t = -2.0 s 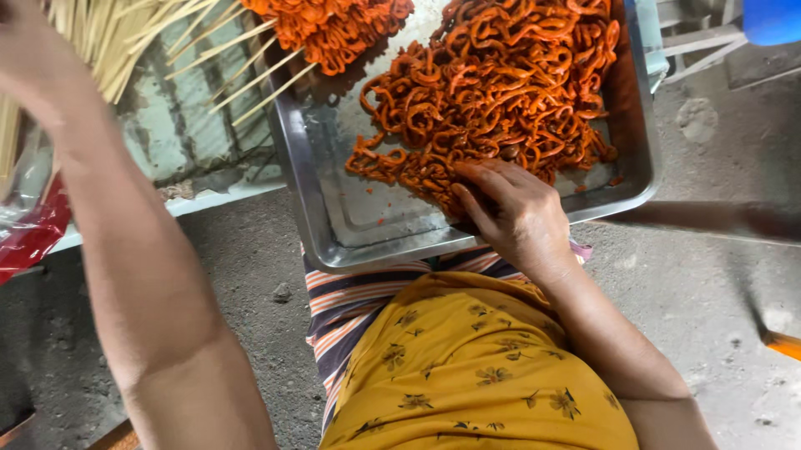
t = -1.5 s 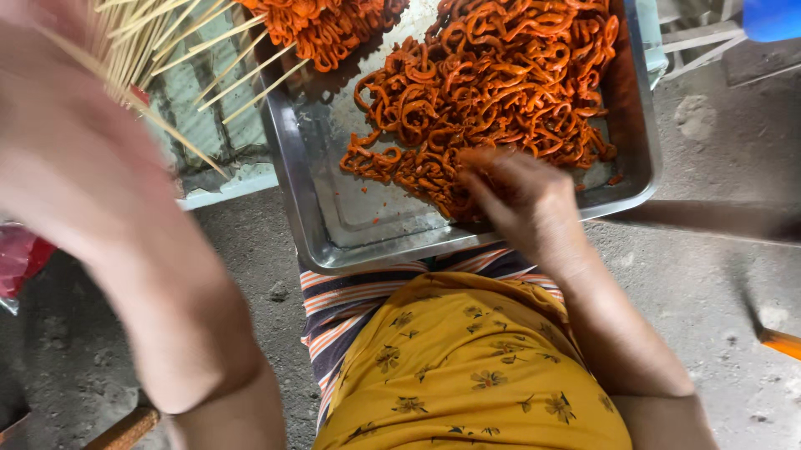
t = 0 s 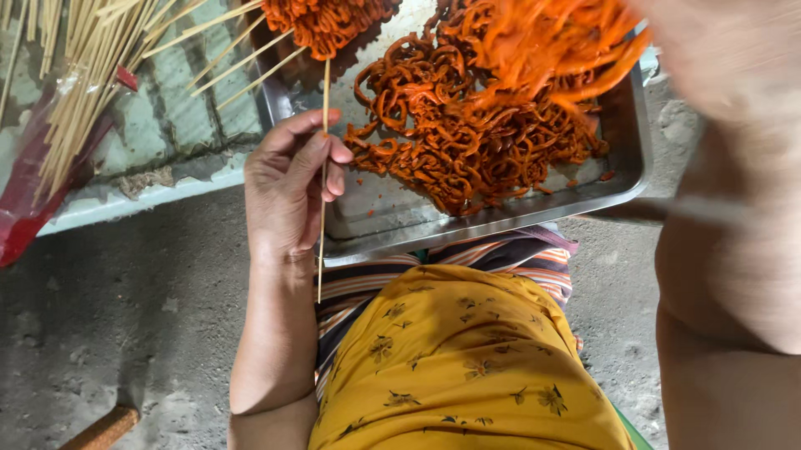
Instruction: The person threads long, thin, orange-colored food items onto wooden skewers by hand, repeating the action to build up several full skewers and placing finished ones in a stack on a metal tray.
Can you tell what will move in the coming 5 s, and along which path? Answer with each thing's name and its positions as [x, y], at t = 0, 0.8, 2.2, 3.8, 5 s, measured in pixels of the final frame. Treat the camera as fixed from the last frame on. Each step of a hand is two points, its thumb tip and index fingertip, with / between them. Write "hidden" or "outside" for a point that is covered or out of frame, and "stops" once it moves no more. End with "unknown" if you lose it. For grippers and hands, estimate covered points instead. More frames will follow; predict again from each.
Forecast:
wooden skewer: [323, 181] [319, 173] [329, 195] [350, 230] [346, 215]
long orange food strand: hidden hidden hidden [545, 102] [582, 45]
handful of tangled orange food strands: [551, 44] [441, 116] hidden hidden hidden
left hand: [323, 137]/[330, 116] [317, 134]/[321, 110] [339, 149]/[346, 134] [381, 191]/[379, 180] [377, 177]/[374, 163]
right hand: [546, 46]/[557, 27] [502, 118]/[489, 87] [490, 153]/[493, 139] [543, 121]/[534, 98] unknown

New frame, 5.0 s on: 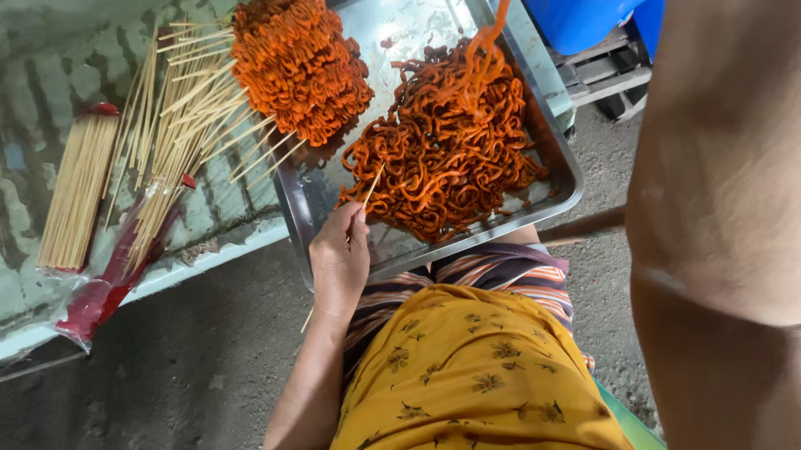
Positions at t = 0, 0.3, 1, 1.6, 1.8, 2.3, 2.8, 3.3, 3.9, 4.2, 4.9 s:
wooden skewer: [343, 247] [344, 247] [363, 226] [367, 230] [363, 231] [372, 236] [384, 217] [372, 215] [378, 222] [370, 225] [368, 226]
long orange food strand: [454, 97] [449, 83] [442, 170] [435, 170] [436, 173] [434, 187] [435, 176] [448, 153] [451, 159] [447, 167] [443, 165]
left hand: [363, 214]/[360, 205] [358, 215]/[355, 204] [385, 208]/[383, 192] [393, 206]/[389, 192] [391, 209]/[390, 194] [398, 209]/[398, 194] [387, 219]/[386, 204] [373, 216]/[372, 202] [385, 220]/[384, 205] [379, 224]/[379, 209] [378, 224]/[377, 207]

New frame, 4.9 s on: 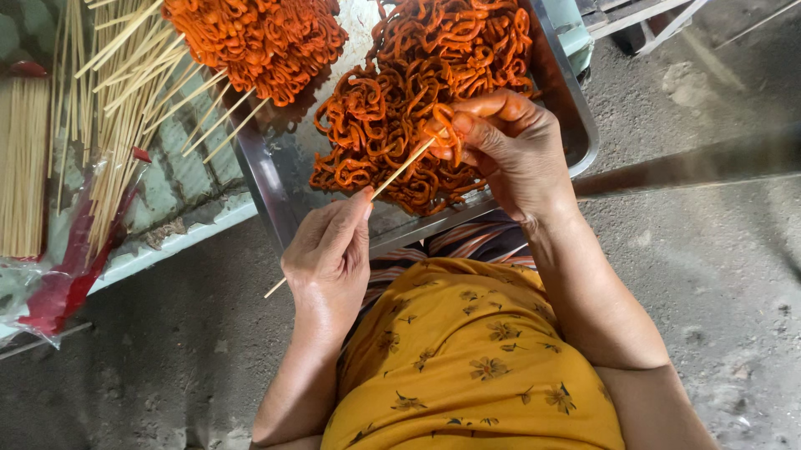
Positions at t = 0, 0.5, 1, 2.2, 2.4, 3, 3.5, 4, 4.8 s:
wooden skewer: [355, 212] [354, 218] [371, 200] [269, 188] [266, 185] [351, 202] [359, 206] [363, 216] [355, 217]
long orange food strand: [444, 132] [439, 138] [427, 136] [358, 116] [356, 99] [403, 144] [415, 150] [434, 149] [425, 148]
left hand: [368, 207]/[364, 190] [367, 214]/[364, 195] [375, 204]/[375, 189] [266, 209]/[257, 201] [261, 210]/[255, 204] [347, 206]/[343, 191] [355, 211]/[353, 195] [366, 217]/[363, 200] [362, 215]/[357, 196]
right hand: [469, 122]/[461, 111] [459, 138]/[460, 119] [444, 149]/[441, 119] [456, 48]/[441, 40] [489, 30]/[472, 8] [445, 167]/[431, 103] [471, 148]/[474, 133] [470, 130]/[461, 117] [462, 142]/[443, 117]

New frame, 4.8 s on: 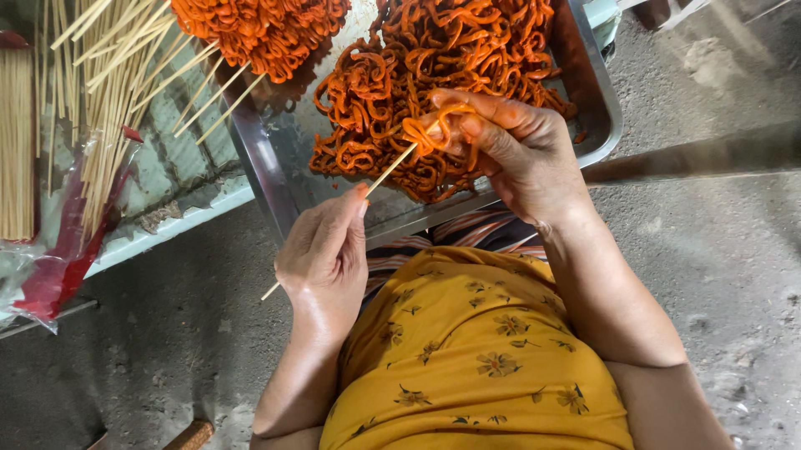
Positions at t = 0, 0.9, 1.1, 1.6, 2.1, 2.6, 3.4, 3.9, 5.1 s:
wooden skewer: [357, 206] [359, 211] [356, 213] [366, 197] [358, 195] [374, 201] [362, 202] stops
long orange food strand: [433, 131] [435, 133] [432, 131] [434, 124] [415, 130] [445, 135] stops
right hand: [473, 125]/[453, 96] [464, 124]/[463, 102] [459, 126]/[464, 103] [473, 114]/[460, 77] [479, 139]/[485, 123] [495, 100]/[491, 86] [483, 124]/[476, 106] [485, 111]/[472, 103] [480, 117]/[476, 106]

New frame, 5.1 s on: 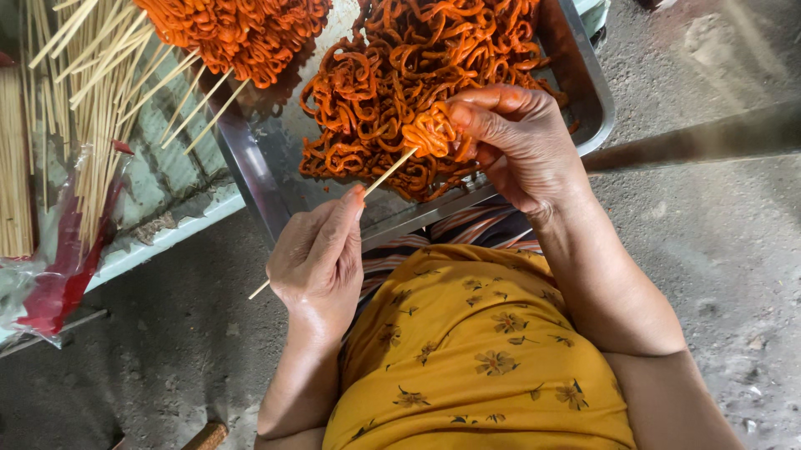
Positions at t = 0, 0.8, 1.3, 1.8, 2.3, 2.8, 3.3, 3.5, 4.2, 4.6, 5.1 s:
long orange food strand: [433, 130] [437, 140] [441, 137] [430, 138] [415, 126] [422, 140] [422, 134] [419, 136] [421, 142] [421, 147] [421, 140]
left hand: [359, 206]/[356, 187] [370, 206]/[368, 192] [370, 207]/[370, 190] [370, 208]/[369, 190] [359, 209]/[357, 190] [362, 219]/[359, 200] [363, 218]/[357, 199] [363, 219]/[357, 198] [350, 214]/[353, 198] stops
right hand: [467, 113]/[462, 101] [453, 129]/[448, 118] [451, 120]/[445, 106] [442, 127]/[438, 117] [453, 125]/[444, 138] [477, 95]/[469, 87] [465, 112]/[452, 86] [463, 113]/[454, 88] [450, 132]/[446, 112] [440, 135]/[432, 98] [470, 106]/[456, 91]

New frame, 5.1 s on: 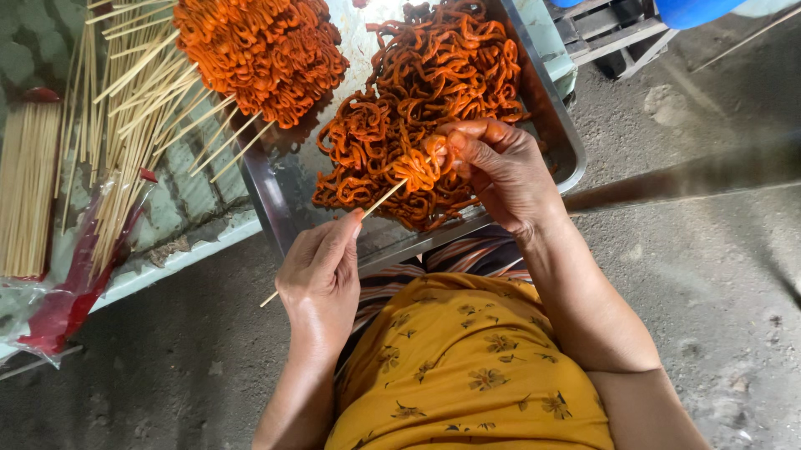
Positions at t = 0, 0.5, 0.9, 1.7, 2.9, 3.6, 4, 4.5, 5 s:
right hand: [462, 138]/[451, 127] [455, 152]/[449, 135] [444, 168]/[436, 124] [459, 145]/[453, 136] [467, 140]/[461, 134] [459, 161]/[456, 149] [451, 165]/[447, 159] [454, 156]/[441, 133] [461, 157]/[447, 142]

